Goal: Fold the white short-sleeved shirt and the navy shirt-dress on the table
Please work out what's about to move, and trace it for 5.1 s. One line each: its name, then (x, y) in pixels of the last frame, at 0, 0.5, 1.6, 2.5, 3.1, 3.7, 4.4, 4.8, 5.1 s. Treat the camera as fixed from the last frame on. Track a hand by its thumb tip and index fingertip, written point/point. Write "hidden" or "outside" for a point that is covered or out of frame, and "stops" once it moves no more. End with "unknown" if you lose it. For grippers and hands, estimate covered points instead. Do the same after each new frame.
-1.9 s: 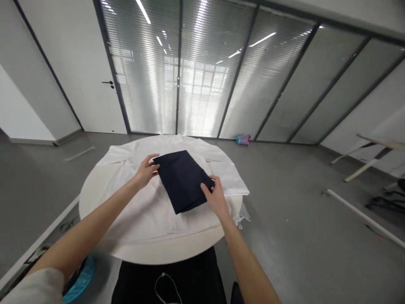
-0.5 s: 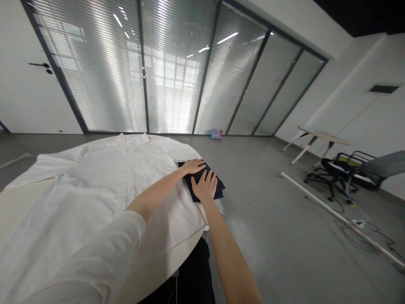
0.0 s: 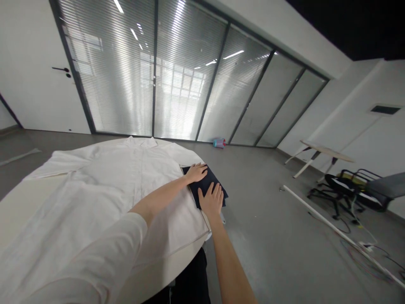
white button-up shirt: (127, 187) (127, 187) (129, 200) (134, 195) stops
left hand: (207, 171)/(209, 168) (146, 189)/(149, 182) outside (108, 174)/(109, 165) (113, 177)/(111, 167) (125, 161)/(124, 155) (119, 186)/(122, 174) (94, 211)/(90, 194) (53, 263)/(64, 232)
right hand: (201, 190)/(214, 183) (205, 191)/(211, 184) (202, 226)/(205, 221) (154, 171)/(156, 166) (150, 177)/(153, 168) (134, 160)/(141, 154) (135, 179)/(140, 170) (138, 208)/(143, 192) (154, 242)/(157, 218)

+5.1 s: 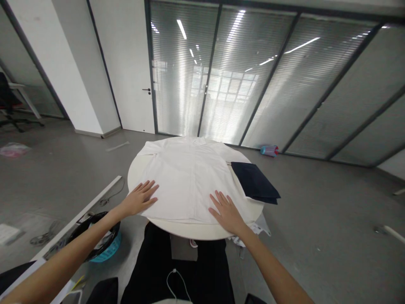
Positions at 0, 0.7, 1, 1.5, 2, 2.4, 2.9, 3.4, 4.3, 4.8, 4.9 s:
left hand: (156, 199)/(158, 186) (166, 192)/(164, 180) (170, 169)/(170, 164) (179, 151)/(177, 148) (183, 149)/(178, 145) (180, 149)/(178, 146) (178, 152)/(178, 148) (181, 146)/(179, 145) (188, 140)/(189, 139) (187, 145)/(188, 143) (187, 144)/(188, 144)
right hand: (210, 210)/(211, 196) (218, 202)/(223, 192) (215, 180)/(217, 178) (213, 156)/(216, 156) (209, 153)/(215, 151) (212, 152)/(217, 151) (213, 154)/(217, 152) (213, 154)/(217, 152) (213, 151)/(214, 149) (204, 136)/(204, 138) (204, 138)/(203, 141)

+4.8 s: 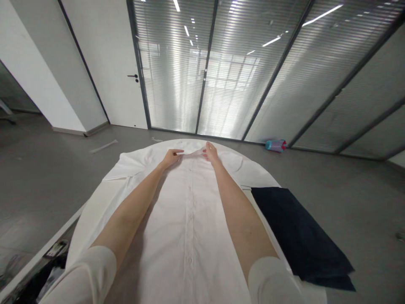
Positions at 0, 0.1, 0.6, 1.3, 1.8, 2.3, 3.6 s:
white button-up shirt: (189, 213) (190, 213) (190, 213) (187, 223) stops
left hand: (181, 155)/(183, 152) (181, 153)/(182, 152) (183, 156)/(186, 150) (188, 173)/(188, 168) (174, 244)/(182, 228) outside (89, 302)/(95, 261)
right hand: (206, 142)/(206, 143) (205, 144)/(204, 148) (200, 156)/(200, 149) (198, 169)/(202, 163) (198, 228)/(201, 208) outside outside/(254, 273)

